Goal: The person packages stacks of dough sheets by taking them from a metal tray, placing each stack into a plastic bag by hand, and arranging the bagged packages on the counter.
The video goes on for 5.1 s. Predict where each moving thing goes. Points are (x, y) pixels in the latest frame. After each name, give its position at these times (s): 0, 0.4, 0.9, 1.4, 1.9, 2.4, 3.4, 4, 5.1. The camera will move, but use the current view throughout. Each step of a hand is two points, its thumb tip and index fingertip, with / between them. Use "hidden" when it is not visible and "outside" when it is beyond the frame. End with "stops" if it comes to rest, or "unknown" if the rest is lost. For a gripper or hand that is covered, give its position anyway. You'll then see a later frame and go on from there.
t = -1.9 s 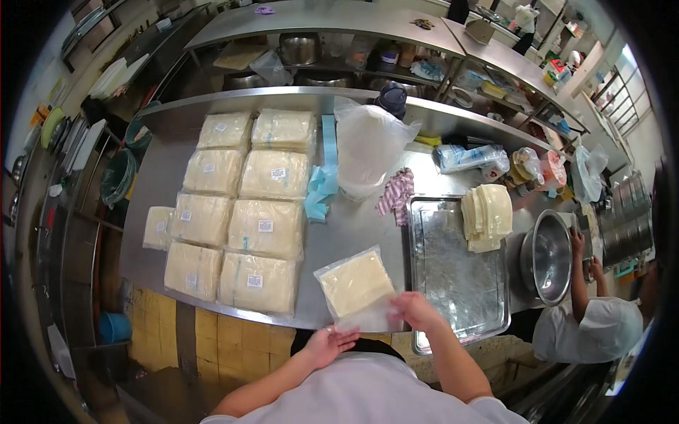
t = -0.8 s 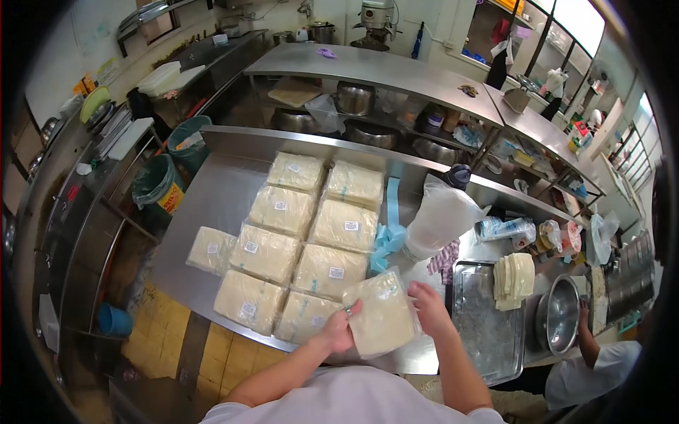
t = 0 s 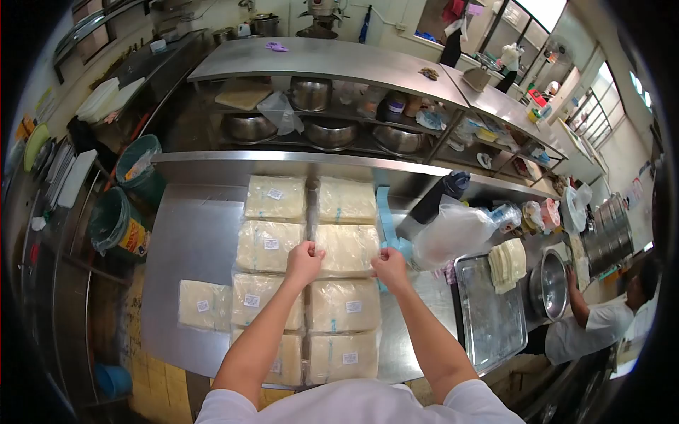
clear plastic bag: hidden hidden (472, 228) (475, 306) (458, 311) (465, 334) (453, 348) (465, 366) (450, 329)
stack of dough sheets: hidden hidden hidden hidden (521, 257) (517, 258) (466, 406) (446, 399) (441, 332)
left hand: (323, 252)/(316, 250) (324, 254)/(317, 251) (366, 278)/(362, 261) (446, 331)/(448, 326) (465, 330)/(458, 307) (470, 356)/(473, 335) (461, 336)/(452, 341) (444, 380)/(463, 372) (471, 355)/(472, 350)
right hand: (371, 259)/(375, 255) (416, 241)/(428, 222) (489, 213)/(487, 211) (523, 289)/(516, 295) (513, 260)/(530, 248) (514, 254)/(518, 247) (468, 420)/(464, 400) (446, 408)/(447, 387) (441, 348)/(435, 338)

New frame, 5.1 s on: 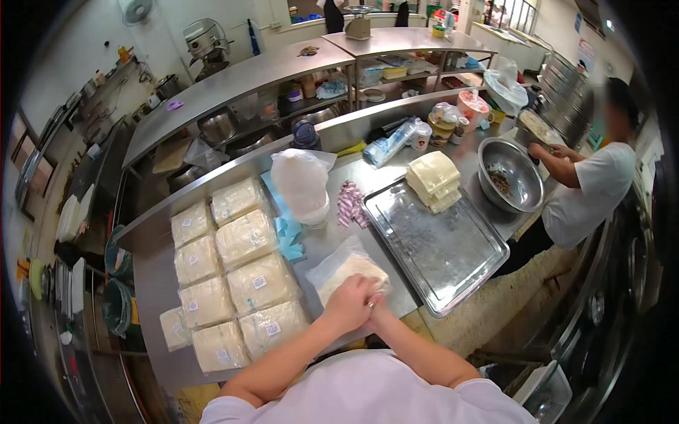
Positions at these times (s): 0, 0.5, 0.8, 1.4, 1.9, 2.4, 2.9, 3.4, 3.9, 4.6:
clear plastic bag: (346, 271) (349, 267) (348, 271) (353, 283) (348, 282) (341, 280) (336, 280) (339, 274) (345, 279) (344, 270)
stack of dough sheets: (353, 278) (355, 266) (355, 270) (349, 282) (349, 279) (341, 277) (337, 277) (339, 266) stops
left hand: (372, 292)/(372, 287) (351, 308)/(347, 310) (352, 319)/(349, 319) (306, 268)/(301, 275) (343, 322)/(331, 320) (351, 334)/(350, 333) (358, 335)/(357, 336) (329, 321)/(323, 313) (335, 323)/(325, 315) (363, 293)/(356, 279)
right hand: (359, 294)/(351, 286) (355, 268)/(350, 261) (357, 267)/(351, 262) (355, 283)/(352, 271) (351, 281)/(352, 271) (346, 279)/(341, 278) (344, 273)/(341, 269) (338, 315)/(335, 288) (383, 311)/(384, 304) (367, 264)/(365, 264)

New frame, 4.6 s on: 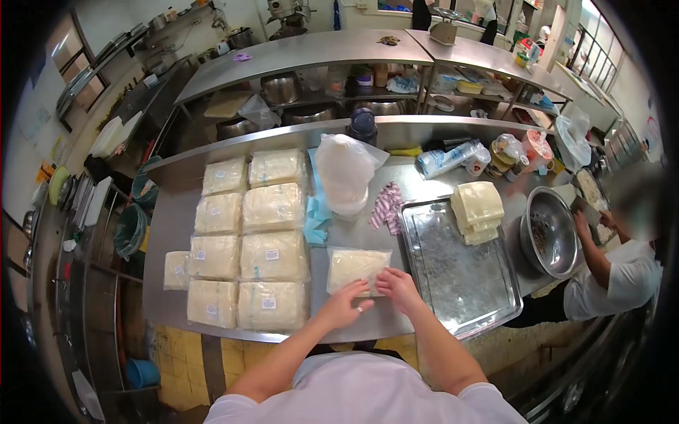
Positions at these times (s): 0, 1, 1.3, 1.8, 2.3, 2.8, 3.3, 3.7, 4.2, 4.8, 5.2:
clear plastic bag: (359, 271) (288, 286) (272, 256) stops
stack of dough sheets: (359, 270) (288, 286) (272, 256) stops
clear plastic bag: hidden hidden hidden hidden (324, 133) (366, 258) (367, 267) (393, 287) (364, 277) (327, 280) (328, 315)
stack of dough sheets: hidden hidden hidden hidden hidden (478, 203) (478, 203) (479, 199) (505, 207) (345, 345) (341, 355)
left hand: (368, 302)/(367, 285) (252, 269)/(267, 271) (244, 249)/(243, 246) (236, 248)/(231, 240) (252, 255)/(251, 251) (353, 274)/(358, 264) (375, 290)/(370, 270) (389, 290)/(385, 278) (356, 267)/(354, 265) (337, 301)/(338, 295) (323, 337)/(334, 330)
right hand: (383, 274)/(381, 272) (288, 259)/(298, 261) (286, 254)/(293, 254) (290, 167)/(291, 138) (337, 103)/(343, 105) (421, 231)/(414, 236) (477, 225)/(473, 193) (480, 208)/(473, 193) (531, 205)/(518, 190) (354, 355)/(349, 330) (347, 367)/(346, 340)

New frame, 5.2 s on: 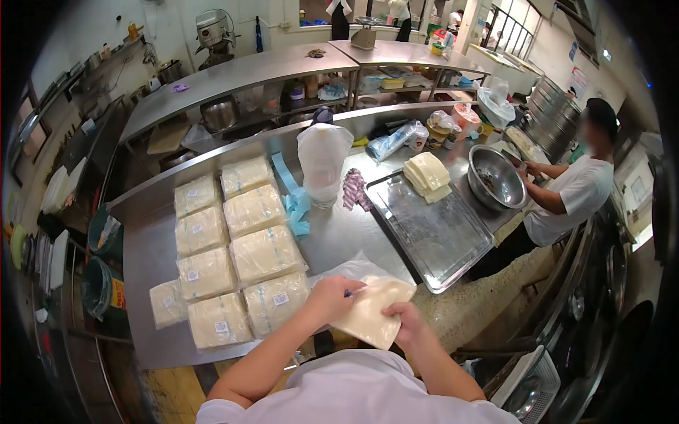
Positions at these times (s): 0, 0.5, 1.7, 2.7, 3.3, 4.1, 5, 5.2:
clear plastic bag: (350, 273) (360, 261) (350, 264) (356, 256) (354, 255) (379, 265) (391, 272) (392, 271)
stack of dough sheets: (373, 310) (389, 279) (353, 266) (360, 258) (352, 255) (371, 259) (386, 266) (386, 265)
left hand: (353, 296)/(360, 287) (364, 296)/(356, 294) (399, 277)/(400, 270) (373, 288)/(371, 287) (375, 296)/(375, 295) (349, 281)/(345, 284) stops
right hand: (386, 313)/(371, 294) (393, 279)/(390, 264) (367, 268)/(356, 268) (364, 262)/(359, 258) (356, 255)/(351, 254) (388, 256)/(372, 254) (410, 254)/(387, 253) (411, 253)/(389, 251)

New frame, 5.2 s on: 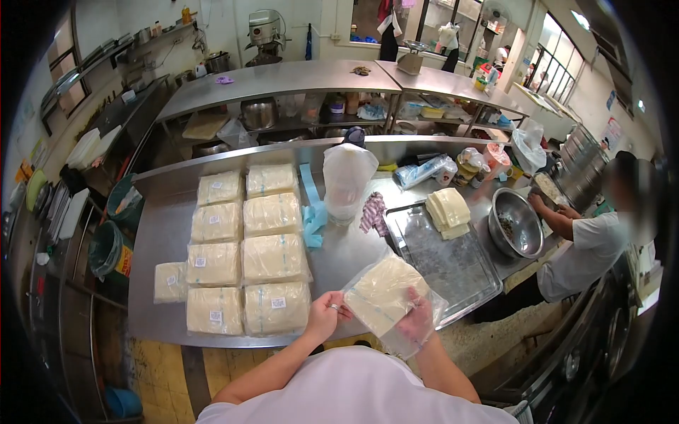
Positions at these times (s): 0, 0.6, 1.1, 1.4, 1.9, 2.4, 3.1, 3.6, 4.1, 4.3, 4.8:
clear plastic bag: (390, 300) (390, 294) (356, 284) (358, 283) (360, 288) (360, 293) (354, 282) (317, 297) (275, 305) stops
stack of dough sheets: (386, 293) (384, 287) (356, 278) (357, 277) (358, 282) (358, 286) (354, 282) (317, 297) (275, 305) stops
left hand: (344, 297)/(347, 300) (332, 294)/(339, 299) (343, 317)/(341, 302) (345, 309)/(342, 301) (359, 296)/(354, 281) (350, 325)/(337, 324) (374, 309)/(366, 284) (284, 299)/(303, 289) (252, 315)/(251, 316) (252, 319)/(250, 320) (268, 315)/(261, 303)
right hand: (412, 287)/(392, 280) (410, 279)/(393, 273) (343, 316)/(344, 292) (366, 330)/(360, 316) (368, 287)/(370, 270) (385, 316)/(386, 325) (366, 284)/(370, 283) (336, 300)/(330, 296) (292, 298)/(295, 293) (294, 299)/(299, 293) (318, 235)/(323, 218)

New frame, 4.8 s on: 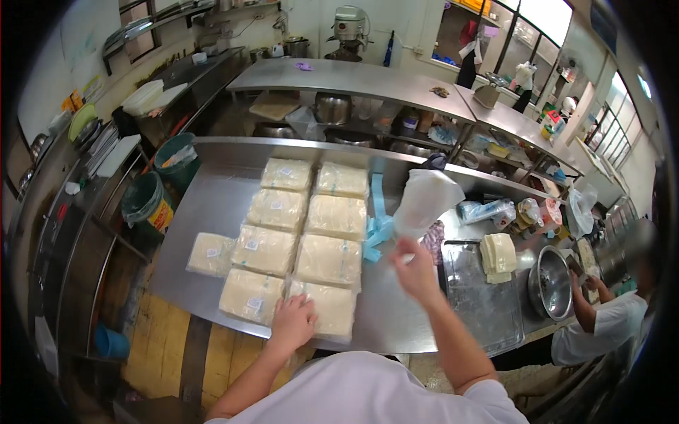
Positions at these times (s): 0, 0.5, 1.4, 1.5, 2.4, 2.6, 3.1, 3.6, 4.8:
clear plastic bag: hidden (427, 197) (470, 227) (455, 263) (434, 304) (441, 311) (423, 306) (428, 275) (409, 276)
stack of dough sheets: hidden hidden hidden (529, 239) (500, 250) (501, 249) (535, 243) (446, 321) (422, 301)
left hand: (315, 317)/(310, 304) (382, 312)/(379, 302) (420, 252)/(424, 244) (438, 270)/(443, 265) (429, 303)/(430, 292) (435, 307)/(436, 297) (421, 289)/(418, 285) (429, 275)/(426, 272) (427, 291)/(427, 286)
right hand: (392, 254)/(401, 239) (430, 174)/(435, 177) (526, 221)/(524, 225) (501, 260)/(500, 262) (493, 253)/(501, 241) (497, 247)/(503, 239) (546, 251)/(543, 238) (455, 328)/(441, 308) (403, 309)/(410, 296)

